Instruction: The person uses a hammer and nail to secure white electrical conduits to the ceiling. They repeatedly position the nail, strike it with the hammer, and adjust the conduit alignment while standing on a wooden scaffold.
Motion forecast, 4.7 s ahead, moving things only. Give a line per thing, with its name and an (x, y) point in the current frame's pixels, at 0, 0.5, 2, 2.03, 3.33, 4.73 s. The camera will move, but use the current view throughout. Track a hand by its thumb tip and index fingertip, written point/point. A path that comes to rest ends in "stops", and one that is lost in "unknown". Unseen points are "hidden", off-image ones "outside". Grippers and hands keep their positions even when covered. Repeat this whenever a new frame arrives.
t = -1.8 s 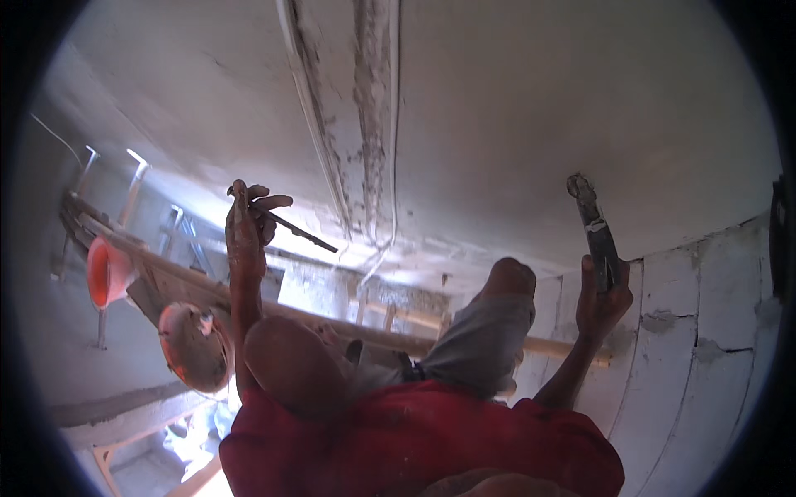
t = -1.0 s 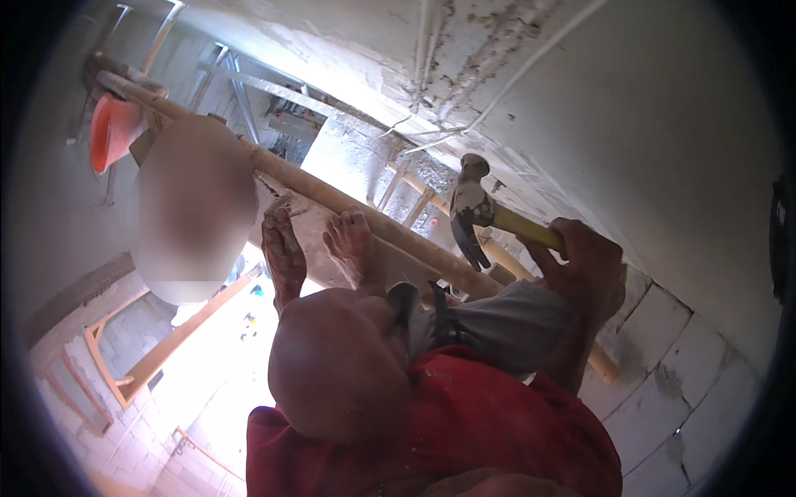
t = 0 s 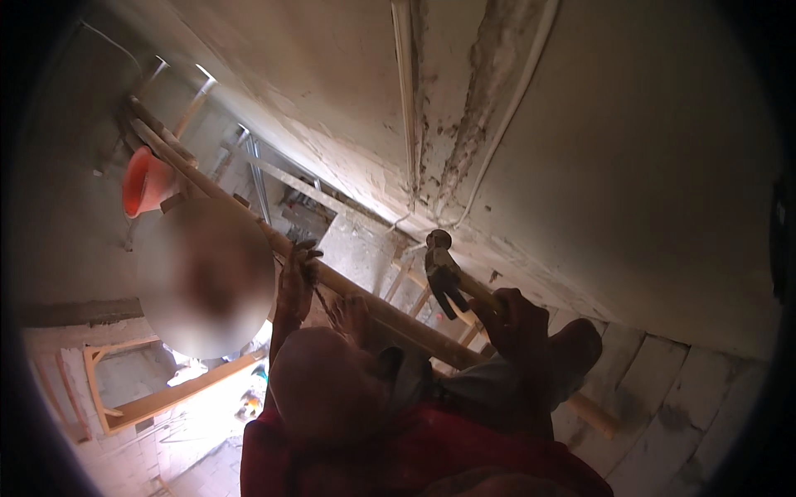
claw hammer with yellow handle: (465, 283) (553, 247) hidden hidden hidden hidden
right hand: (477, 307)/(496, 296) (539, 280)/(535, 291) unknown

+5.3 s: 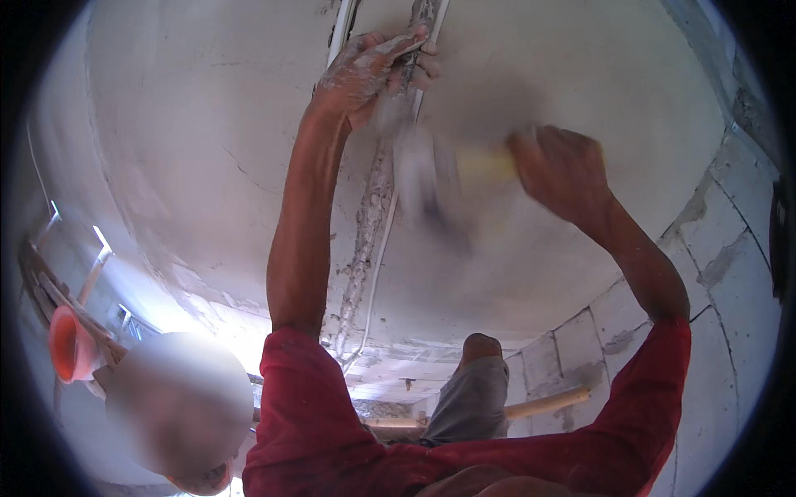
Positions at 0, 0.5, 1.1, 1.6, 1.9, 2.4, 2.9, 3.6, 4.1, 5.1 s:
claw hammer with yellow handle: (473, 168) (527, 220) (550, 206) (636, 166) (622, 173) (586, 183) (554, 199) (524, 212) (489, 229) (516, 277)
thin metal chisel: (412, 52) (415, 31) (385, 90) (365, 133) (361, 174) (356, 230) (376, 134) (376, 163) (360, 246) (420, 182)
left hand: (421, 36)/(424, 50) (407, 27)/(418, 19) outside (350, 162)/(373, 112) (394, 116)/(397, 78) (348, 267)/(352, 229) (362, 192)/(365, 156) (373, 201)/(384, 185) (364, 222)/(383, 227) (419, 179)/(414, 168)
right hand: (513, 155)/(521, 141) (551, 234)/(564, 214) (565, 234)/(555, 234) (642, 196)/(612, 198) (628, 202)/(595, 206) (598, 211)/(562, 219) (568, 224)/(538, 231) (540, 236)/(513, 245) (495, 256)/(473, 264) (505, 303)/(501, 285)

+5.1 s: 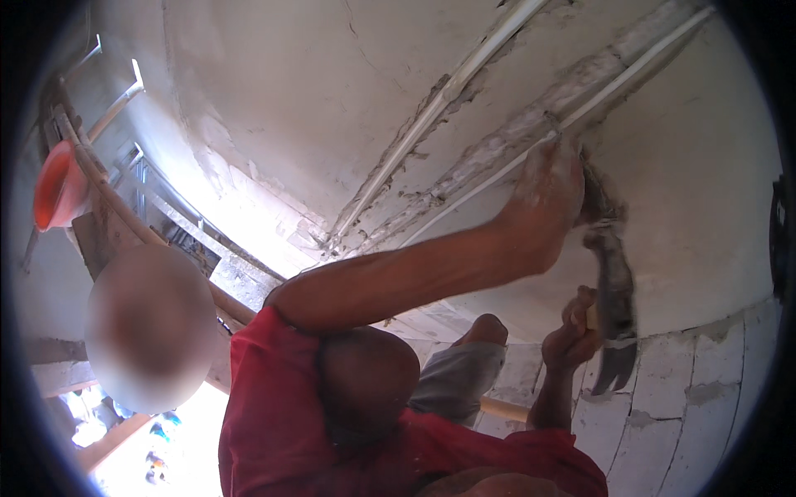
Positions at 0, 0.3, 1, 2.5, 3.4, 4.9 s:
claw hammer with yellow handle: (607, 311) (621, 302) (639, 364) (650, 332) (612, 309) (586, 316)
thin metal chisel: (582, 162) (585, 165) (438, 216) (338, 274) (398, 248) (341, 272)
left hand: (589, 160)/(579, 141) (599, 175)/(596, 154) (447, 225)/(446, 211) (341, 288)/(340, 292) (388, 266)/(388, 266) (335, 292)/(334, 292)
right hand: (587, 332)/(585, 308) (599, 340)/(583, 323) (621, 360)/(593, 348) (634, 339)/(609, 338) (598, 320)/(579, 331) (572, 324)/(550, 332)

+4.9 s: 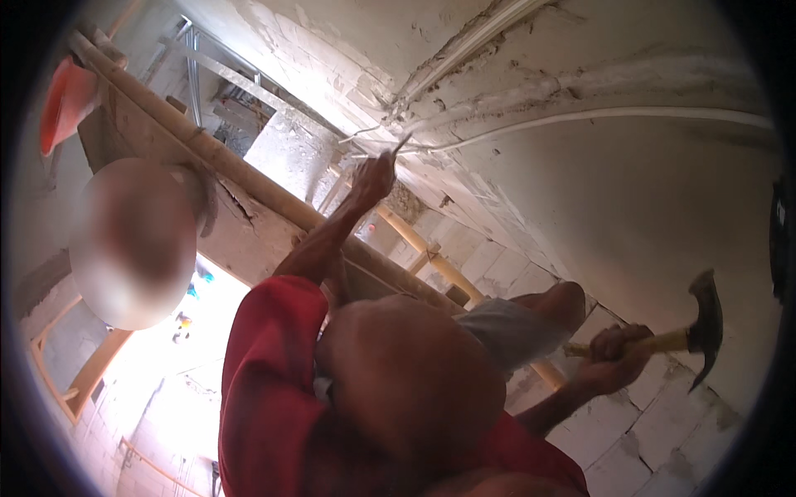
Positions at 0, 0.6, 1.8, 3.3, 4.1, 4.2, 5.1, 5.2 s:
claw hammer with yellow handle: (669, 342) (648, 318) (634, 310) (592, 287) (572, 368) (558, 265) (527, 374) (505, 296)
thin metal chisel: (397, 149) (492, 116) (517, 118) (526, 149) (535, 123) (525, 122) stops
left hand: (384, 173)/(384, 172) (482, 137)/(482, 126) (515, 116)/(524, 131) (521, 162)/(522, 188) (540, 123)/(543, 141) (534, 114)/(533, 135) (517, 131)/(511, 143) (518, 127)/(513, 140)
right hand: (653, 343)/(625, 331) (632, 331)/(604, 326) (614, 332)/(581, 319) (568, 303)/(560, 301) (537, 308)/(547, 297) (532, 302)/(544, 290) (534, 305)/(535, 300) (525, 290)/(526, 285)

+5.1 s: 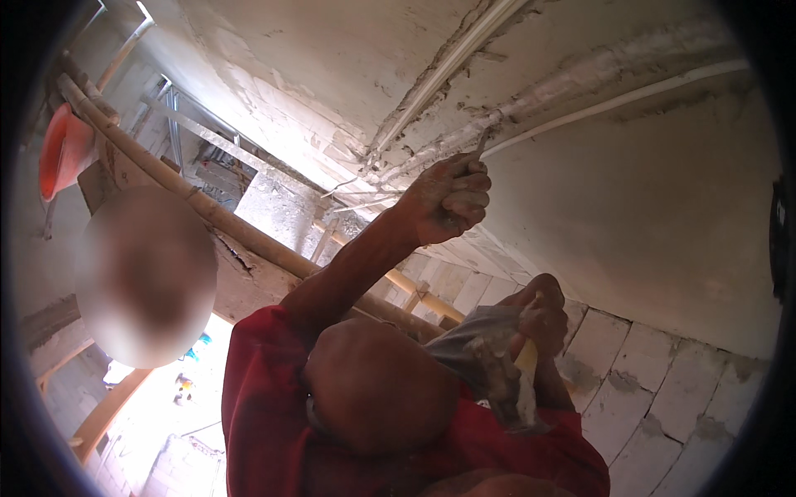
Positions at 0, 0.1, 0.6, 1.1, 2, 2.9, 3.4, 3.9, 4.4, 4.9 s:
claw hammer with yellow handle: (520, 370) (488, 304) (521, 320) (574, 307) (605, 303) (663, 333) (626, 368) (667, 434) (651, 308) (666, 323)
thin metal chisel: (479, 152) (478, 152) (469, 168) (482, 126) (447, 140) (704, 111) (705, 134) (731, 142) (725, 165) (627, 72)
left hand: (475, 158)/(469, 169) (475, 155)/(471, 166) (466, 184)/(462, 199) (468, 150)/(462, 161) (436, 169)/(441, 162) (699, 109)/(721, 155) (716, 76)/(732, 111) (732, 85)/(745, 129) (741, 95)/(744, 133) (691, 94)/(657, 84)
right hand: (514, 306)/(515, 303) (505, 296)/(505, 292) (526, 315)/(531, 304) (557, 324)/(558, 313) (593, 321)/(582, 312) (648, 352)/(619, 335) (600, 350)/(603, 334) (661, 404)/(658, 365) (628, 321)/(626, 319) (657, 336)/(646, 326)

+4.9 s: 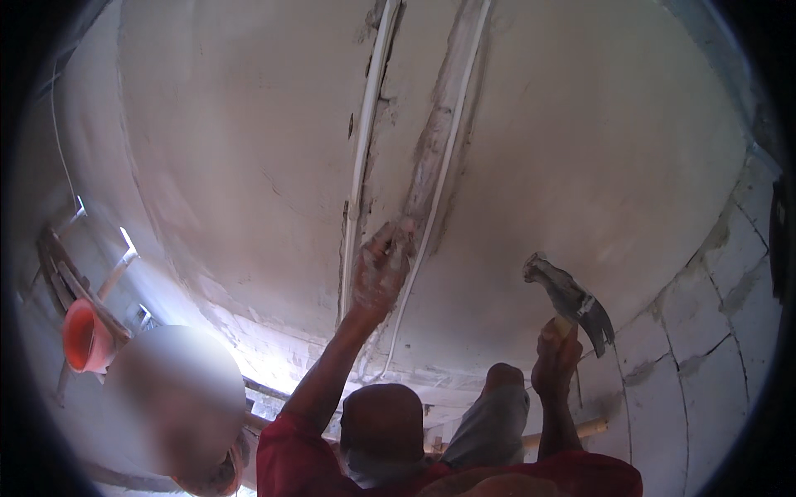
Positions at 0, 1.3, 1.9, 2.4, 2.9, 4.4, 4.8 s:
claw hammer with yellow handle: (566, 317) (575, 349) (323, 439) (305, 443) (316, 426) stops
thin metal chisel: (388, 246) (334, 351) (249, 460) (252, 457) hidden (261, 436) hidden
thin white conduit pipe: (448, 155) (448, 155) (448, 155) (448, 155) (448, 155) (405, 305) (417, 247)
left hand: (412, 229)/(416, 229) (333, 372)/(331, 363) (265, 464)/(258, 460) (267, 464)/(255, 459) (263, 462)/(252, 459) (303, 447)/(283, 438) (399, 319)/(387, 294)
right hand: (548, 330)/(547, 333) (578, 359)/(565, 361) (334, 451)/(330, 443) (318, 456)/(309, 443) (383, 390)/(394, 388) (437, 257)/(440, 250) (463, 89)/(464, 102)

